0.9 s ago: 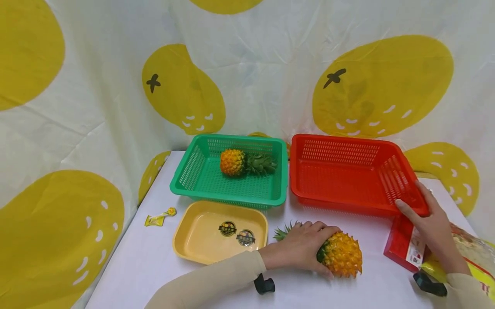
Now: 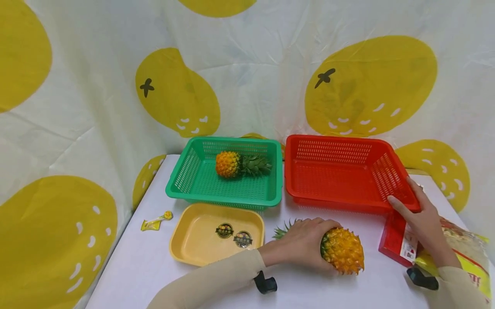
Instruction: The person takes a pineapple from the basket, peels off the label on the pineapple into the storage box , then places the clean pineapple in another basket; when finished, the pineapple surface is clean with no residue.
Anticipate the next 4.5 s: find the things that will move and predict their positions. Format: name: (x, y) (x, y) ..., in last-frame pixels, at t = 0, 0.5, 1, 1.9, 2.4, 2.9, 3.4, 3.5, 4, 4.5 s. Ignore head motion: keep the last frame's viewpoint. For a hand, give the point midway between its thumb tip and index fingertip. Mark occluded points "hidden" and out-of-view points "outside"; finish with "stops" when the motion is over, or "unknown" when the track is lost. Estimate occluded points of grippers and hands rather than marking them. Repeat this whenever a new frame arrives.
large orange pineapple with green crown: (332, 248) (324, 227) (302, 209) (263, 178) (252, 171) (251, 179) (252, 183) stops
left hand: (345, 251) (339, 230) (316, 212) (277, 181) (264, 172) (261, 180) (262, 183) (262, 183) (260, 183) (256, 183)

